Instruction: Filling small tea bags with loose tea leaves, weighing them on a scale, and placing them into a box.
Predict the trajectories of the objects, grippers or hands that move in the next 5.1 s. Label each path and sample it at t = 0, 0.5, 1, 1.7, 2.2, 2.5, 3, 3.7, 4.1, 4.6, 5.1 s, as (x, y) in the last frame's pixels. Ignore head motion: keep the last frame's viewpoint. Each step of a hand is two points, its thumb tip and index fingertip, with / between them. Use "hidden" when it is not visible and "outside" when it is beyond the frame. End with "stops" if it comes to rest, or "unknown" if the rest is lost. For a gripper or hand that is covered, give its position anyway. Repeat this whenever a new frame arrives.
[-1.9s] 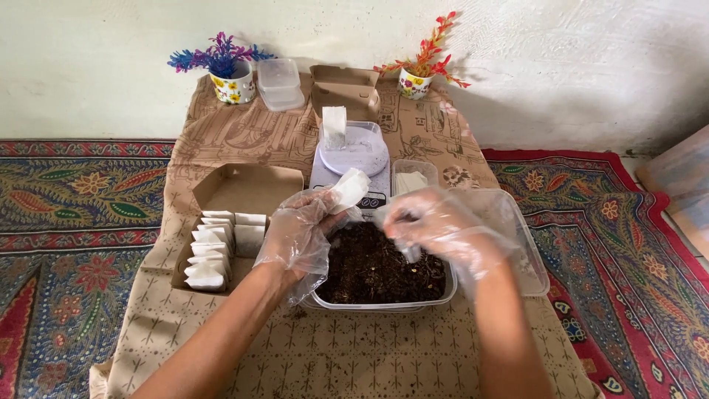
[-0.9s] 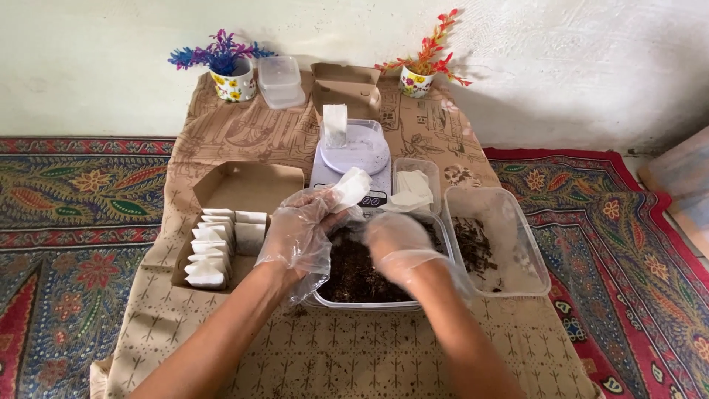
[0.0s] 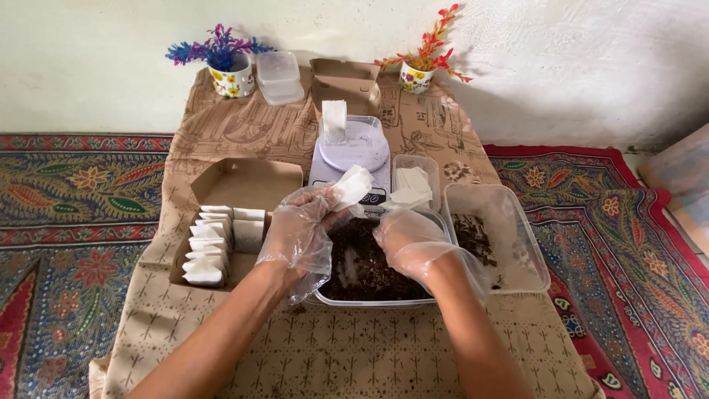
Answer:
right hand: (387, 240)/(383, 244) (365, 234)/(365, 233) (398, 249)/(393, 252) (396, 248)/(394, 244) (347, 234)/(338, 232) (353, 241)/(348, 234) (365, 234)/(356, 224) (341, 252)/(339, 241) (391, 251)/(381, 248) (363, 245)/(362, 231) (339, 246)/(340, 253)

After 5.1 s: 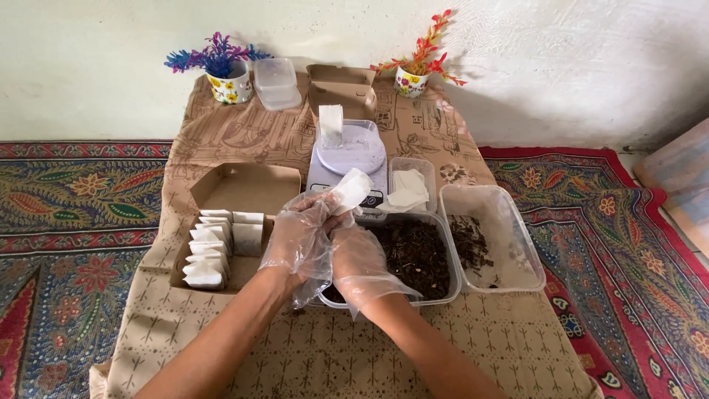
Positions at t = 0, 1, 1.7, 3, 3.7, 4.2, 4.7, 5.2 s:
white paper tea bag: (350, 191) (381, 216) (381, 220) (373, 214) (384, 212) (381, 205) (379, 213) (386, 213)
left hand: (330, 197)/(330, 193) (359, 218)/(354, 206) (364, 221)/(360, 213) (363, 221)/(361, 213) (363, 221)/(375, 225) (367, 243)/(368, 224) (372, 238)/(373, 224) (362, 233)/(370, 208)
right hand: (338, 249)/(338, 256) (406, 209)/(411, 192) (420, 219)/(408, 204) (390, 227)/(391, 196) (401, 231)/(403, 194) (369, 235)/(380, 208) (379, 217)/(387, 207) (390, 220)/(395, 210)

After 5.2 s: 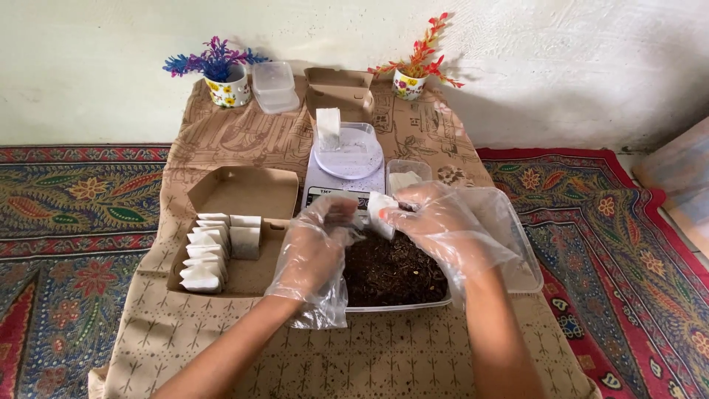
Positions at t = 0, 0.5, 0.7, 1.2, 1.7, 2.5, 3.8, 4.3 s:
white paper tea bag: (381, 214) (374, 216) (370, 212) (361, 214) (364, 213) (377, 201) (357, 204) (353, 203)
left hand: (357, 234)/(366, 210) (354, 224)/(367, 205) (361, 227)/(371, 215) (344, 223)/(354, 213) (349, 218)/(352, 208) (369, 225)/(370, 215) (378, 220)/(354, 208) (352, 206)/(335, 191)
right hand: (386, 221)/(391, 211) (378, 223)/(385, 207) (370, 223)/(377, 204) (383, 239)/(371, 231) (385, 236)/(382, 223) (377, 207)/(386, 199) (378, 203)/(390, 216) (382, 197)/(391, 202)

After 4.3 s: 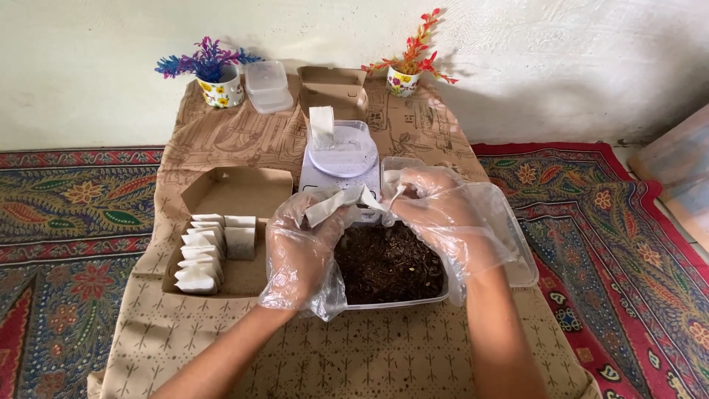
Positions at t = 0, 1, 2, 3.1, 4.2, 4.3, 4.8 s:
white paper tea bag: (345, 202) (344, 183) (362, 202) (360, 122) (344, 128) stops
white paper tea bag: (321, 127) (321, 127) (321, 127) (321, 127) (315, 116) (315, 118) (355, 215)
left hand: (344, 205)/(326, 191) (349, 212)/(351, 200) (363, 225)/(359, 206) (367, 244)/(367, 236) (359, 240)/(362, 235) (360, 233)/(359, 228) (355, 216)/(343, 193)
right hand: (373, 195)/(382, 200) (358, 208)/(352, 187) (351, 196)/(356, 191) (373, 116)/(360, 102) (321, 116)/(317, 104) (327, 120)/(319, 104) (363, 210)/(354, 195)

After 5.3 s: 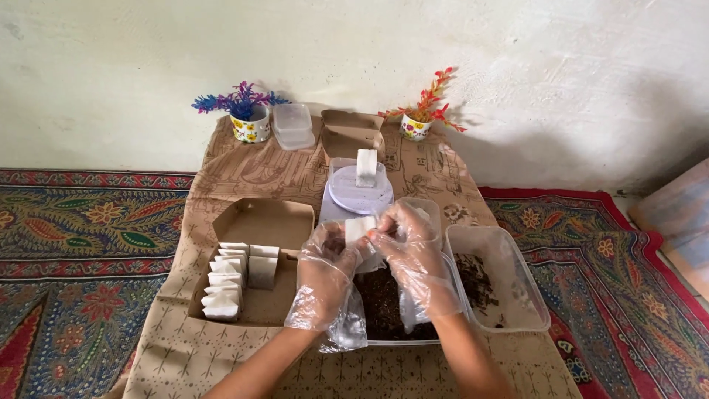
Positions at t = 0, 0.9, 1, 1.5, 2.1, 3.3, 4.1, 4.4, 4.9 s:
white paper tea bag: (362, 241) (360, 246) (361, 245) (364, 246) (368, 245) (367, 241) (363, 247) (370, 243) (329, 242)
left hand: (366, 245)/(356, 237) (364, 226)/(360, 227) (363, 229)/(358, 230) (360, 227)/(357, 227) (360, 227)/(358, 217) (369, 235)/(364, 218) (372, 238)/(361, 229) (369, 249)/(368, 235) (367, 288)/(368, 287)
right hand: (364, 234)/(378, 233) (359, 230)/(357, 219) (359, 232)/(357, 221) (363, 230)/(362, 226) (365, 222)/(367, 225) (361, 234)/(360, 218) (373, 237)/(368, 235) (377, 236)/(377, 241) (341, 233)/(335, 238)

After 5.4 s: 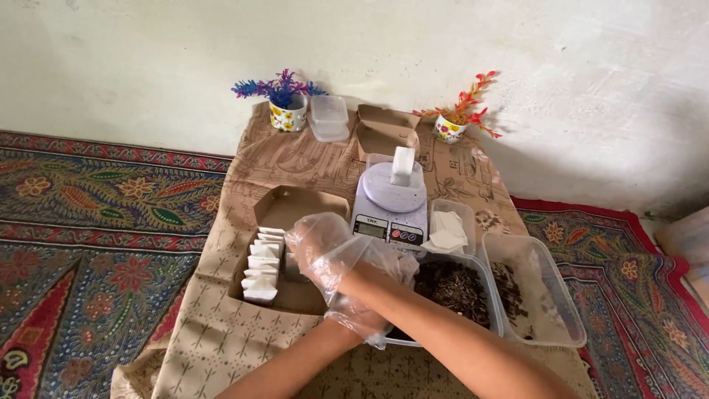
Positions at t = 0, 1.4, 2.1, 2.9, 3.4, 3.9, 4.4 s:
left hand: (371, 288)/(371, 281) (419, 310)/(420, 308) (394, 299)/(345, 308) (405, 262)/(412, 259) (388, 250)/(400, 245) (389, 258)/(396, 256) (377, 259)/(384, 258)
right hand: (302, 230)/(311, 241) (338, 271)/(335, 270) (321, 287)/(314, 283) (422, 257)/(398, 240) (397, 303)/(389, 288) (430, 301)/(413, 294) (399, 307)/(387, 302)

